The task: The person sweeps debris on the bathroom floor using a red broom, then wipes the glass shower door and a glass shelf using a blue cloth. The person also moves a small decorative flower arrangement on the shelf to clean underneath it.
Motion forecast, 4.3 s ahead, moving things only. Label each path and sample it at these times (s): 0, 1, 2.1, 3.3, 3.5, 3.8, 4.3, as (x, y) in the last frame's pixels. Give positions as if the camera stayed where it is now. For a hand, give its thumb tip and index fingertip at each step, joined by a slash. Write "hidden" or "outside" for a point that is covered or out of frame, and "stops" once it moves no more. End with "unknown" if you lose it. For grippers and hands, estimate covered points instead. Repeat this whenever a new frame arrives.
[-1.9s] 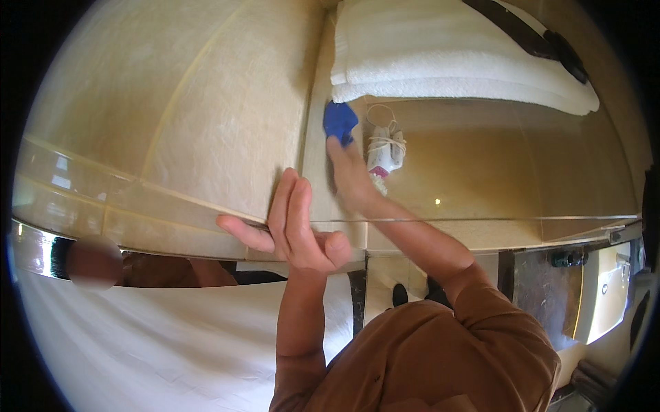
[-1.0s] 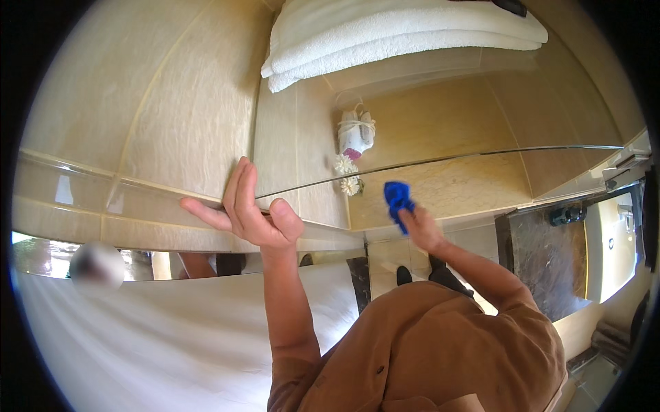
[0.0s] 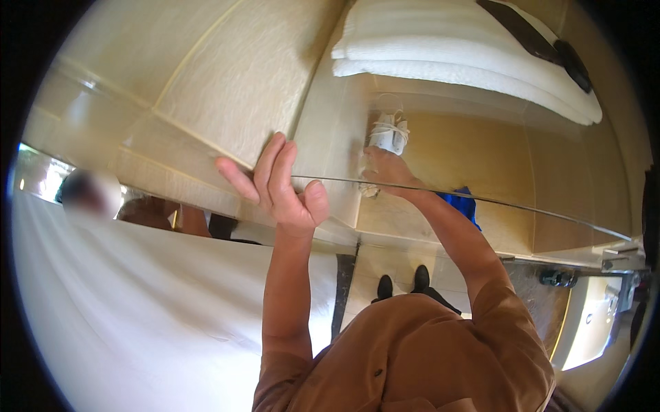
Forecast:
white flower on a reed stick: (365, 162) (412, 153) (502, 240) (458, 235) (451, 211) (452, 210) (465, 216)
right hand: (366, 172)/(367, 152) (417, 154)/(415, 149) (521, 252)/(516, 227) (469, 251)/(479, 229) (454, 221)/(458, 208) (451, 219)/(453, 209) (464, 225)/(457, 208)

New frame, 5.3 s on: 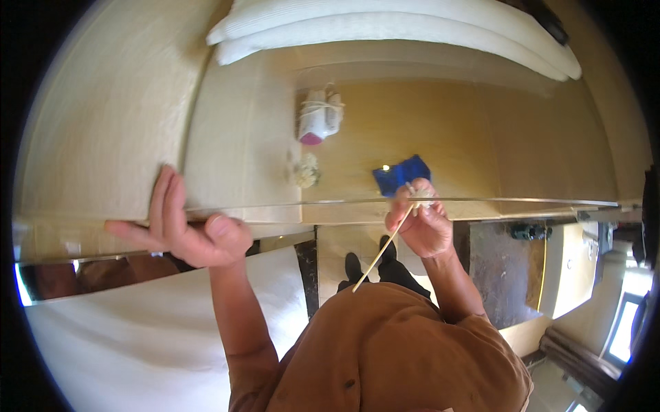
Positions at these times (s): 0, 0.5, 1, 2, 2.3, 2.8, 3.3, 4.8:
white flower on a reed stick: (418, 197) (318, 132) hidden hidden hidden hidden (275, 152) hidden
small diffuser bottle with white flowers: (306, 172) (306, 172) (306, 172) (306, 172) (306, 172) (306, 172) (316, 166) (500, 168)
left hand: (211, 219)/(178, 173) (218, 221)/(184, 174) (202, 211)/(200, 198) (206, 193)/(216, 203) (212, 197)/(212, 207) (200, 224)/(198, 193) (196, 225)/(185, 198) (195, 215)/(182, 196)
right hand: (426, 206)/(414, 185) (361, 132)/(363, 115) (309, 141)/(304, 124) (301, 149)/(297, 128) (321, 151)/(319, 127) (355, 194)/(361, 169) (322, 180)/(333, 163) (383, 187)/(397, 162)

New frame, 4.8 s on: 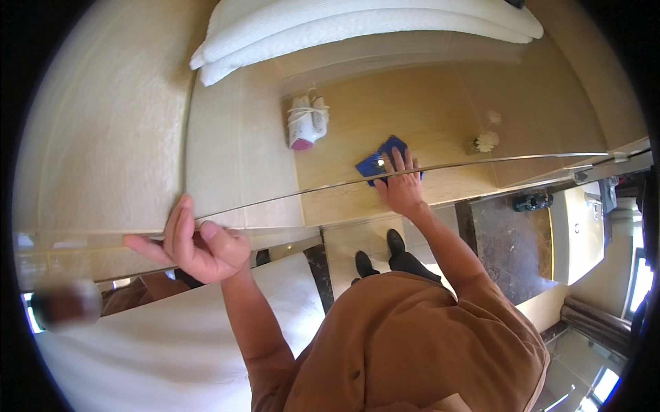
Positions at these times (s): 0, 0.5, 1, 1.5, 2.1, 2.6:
blue cloth: (383, 161) (320, 198) (386, 120) (288, 202) (249, 193) hidden
left hand: (200, 223)/(187, 208) (206, 219)/(190, 204) (218, 212)/(189, 199) (212, 219)/(183, 203) (209, 249)/(177, 212) (219, 250)/(187, 213)
right hand: (378, 179)/(389, 153) (327, 218)/(321, 193) (385, 136)/(389, 123) (283, 235)/(280, 205) (256, 240)/(240, 200) (233, 85)/(231, 72)

